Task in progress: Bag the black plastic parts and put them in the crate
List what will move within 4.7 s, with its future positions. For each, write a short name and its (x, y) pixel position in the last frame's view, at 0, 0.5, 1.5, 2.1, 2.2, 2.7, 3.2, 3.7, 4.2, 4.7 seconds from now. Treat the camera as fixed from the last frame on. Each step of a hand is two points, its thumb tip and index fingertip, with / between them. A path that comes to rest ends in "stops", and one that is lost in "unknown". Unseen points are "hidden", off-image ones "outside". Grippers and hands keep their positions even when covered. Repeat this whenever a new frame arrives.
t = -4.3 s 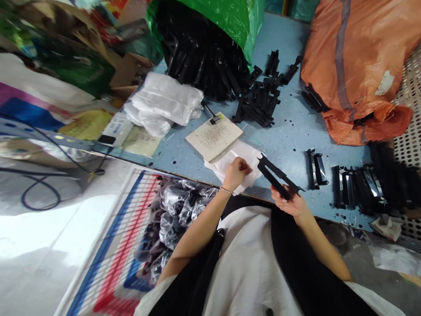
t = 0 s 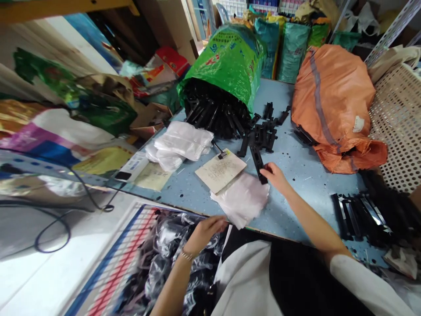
black plastic part: (259, 163) (305, 196) stops
black plastic part: (303, 136) (303, 136) (300, 139) (289, 177) (286, 176) (284, 197) (293, 205) stops
black plastic part: hidden hidden hidden hidden hidden (273, 138) (270, 163) (283, 176) (281, 182) (281, 184)
left hand: (227, 217)/(229, 217) (297, 190)/(291, 195) (291, 187)/(286, 176) (292, 173)/(288, 178) (286, 168)/(285, 172) (284, 189)/(279, 183) (270, 165)/(263, 159) (287, 185)/(274, 165) (286, 187)/(277, 169) (286, 188)/(276, 169)
right hand: (260, 170)/(262, 171) (298, 182)/(298, 189) (302, 146)/(301, 143) (295, 159)/(290, 169) (292, 170)/(287, 179) (276, 152)/(277, 156) (276, 176)/(273, 169) (290, 165)/(289, 179) (284, 175)/(289, 182) (285, 173)/(290, 184)

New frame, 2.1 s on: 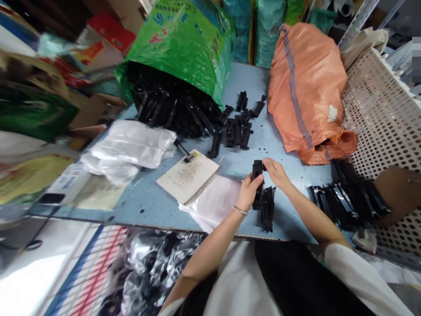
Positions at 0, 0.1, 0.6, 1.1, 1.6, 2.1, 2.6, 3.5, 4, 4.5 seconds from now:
black plastic part: (257, 184) (252, 185) (256, 203) (279, 214) stops
black plastic part: hidden hidden (244, 135) (242, 166) (252, 183) (249, 190) (248, 193) (245, 185) (259, 203) (272, 209)
black plastic part: hidden hidden hidden hidden (234, 135) (234, 135) (234, 135) (234, 135) (235, 132) (252, 187)
left hand: (264, 175)/(261, 180) (257, 171)/(258, 173) (260, 190)/(255, 183) (241, 167)/(236, 160) (258, 190)/(244, 168) (256, 194)/(247, 173) (255, 195)/(246, 173) (249, 182)/(242, 172) (259, 197)/(256, 185) (259, 185)/(261, 177)
right hand: (266, 159)/(264, 170) (262, 173)/(260, 181) (248, 151)/(250, 155) (249, 179)/(246, 170) (259, 169)/(260, 182) (252, 181)/(261, 186) (253, 179)/(261, 189) (253, 201)/(258, 202) (235, 138)/(236, 143) (270, 176)/(269, 179)

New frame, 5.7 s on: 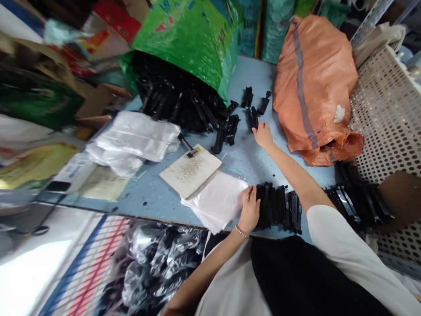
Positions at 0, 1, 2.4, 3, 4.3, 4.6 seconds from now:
black plastic part: (262, 205) (260, 185) (260, 185) (260, 185) (261, 180) (256, 167)
black plastic part: (252, 119) (255, 196) (245, 196) (244, 215) hidden hidden
left hand: (258, 200)/(257, 187) (261, 187)/(259, 190) (233, 205)/(234, 203) (221, 204)/(228, 193) unknown
right hand: (255, 130)/(259, 124) (265, 177)/(264, 184) (254, 212)/(252, 204) (255, 215)/(243, 225) (265, 169)/(258, 170) (266, 171)/(265, 169)

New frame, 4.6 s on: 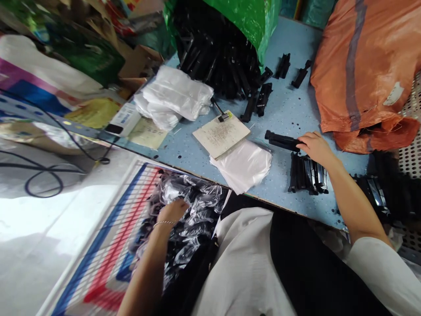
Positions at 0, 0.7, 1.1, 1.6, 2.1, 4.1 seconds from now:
black plastic part: (314, 175) (314, 175) (314, 175) (314, 175) (314, 175) (291, 170)
black plastic part: (297, 173) (297, 173) (297, 173) (297, 173) (286, 173) hidden
black plastic part: (283, 141) (265, 184) (267, 176) (216, 212) hidden hidden
clear plastic bag: (245, 166) (249, 165) (261, 168) (214, 204) hidden hidden
left hand: (205, 193)/(203, 197) (246, 164)/(252, 161) (255, 189)/(270, 180) (208, 217)/(218, 208) (204, 199)/(200, 204) (199, 195)/(195, 198)
right hand: (295, 145)/(294, 144) (276, 191)/(277, 196) (273, 183)/(273, 188) (284, 184)/(282, 177) (294, 180)/(294, 174) (299, 176)/(291, 168)

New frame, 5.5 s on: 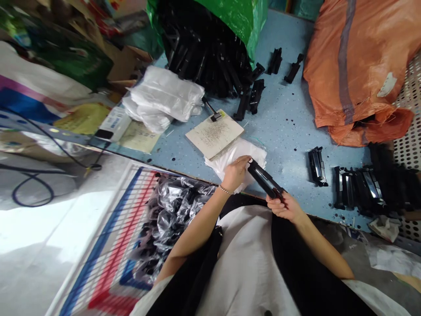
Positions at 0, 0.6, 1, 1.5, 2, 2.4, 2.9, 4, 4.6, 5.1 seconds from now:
black plastic part: (318, 166) (318, 166) (318, 166) (317, 165) (301, 161) (309, 163) (261, 179) hidden hidden hidden
black plastic part: (266, 182) (266, 170) (240, 180) hidden hidden hidden hidden hidden hidden hidden
clear plastic bag: (245, 162) (264, 164) (236, 176) (177, 208) (167, 195) hidden hidden hidden hidden hidden
black plastic part: (293, 69) (293, 69) (293, 69) (293, 69) (293, 69) (293, 69) (293, 69) (293, 69) (293, 69) (280, 74)
bunch of black plastic parts: hidden hidden hidden hidden hidden hidden hidden (194, 58) (194, 58) (209, 76)
left hand: (243, 165)/(251, 160) (255, 192)/(268, 184) (253, 198)/(258, 182) (202, 219)/(208, 214) (184, 194)/(185, 196) (249, 167)/(248, 170) (241, 169)/(251, 159) unknown
right hand: (275, 194)/(272, 199) (268, 182)/(270, 189) (256, 184)/(254, 187) (310, 159)/(319, 153) (304, 165)/(300, 162) (309, 171)/(311, 171) (263, 186)/(258, 189) (288, 171)/(286, 167) (281, 69)/(287, 69) (277, 72)/(276, 73)

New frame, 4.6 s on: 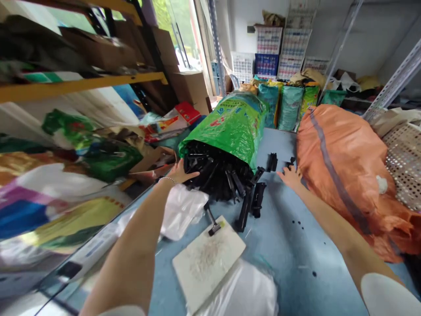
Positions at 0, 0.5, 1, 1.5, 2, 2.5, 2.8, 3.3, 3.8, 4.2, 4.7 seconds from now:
black plastic part: (290, 164) (277, 169) (291, 193) hidden hidden hidden hidden hidden hidden hidden hidden
bunch of black plastic parts: (204, 171) (214, 181) (262, 205) (304, 222) (304, 226) stops
black plastic part: hidden hidden hidden (320, 273) (320, 273) (320, 273) (320, 273) (320, 273) (310, 268) outside outside
right hand: (278, 171)/(282, 168) (274, 170)/(273, 169) (289, 199)/(286, 193) (343, 249)/(336, 226) outside outside outside outside (315, 275)/(307, 259) outside outside

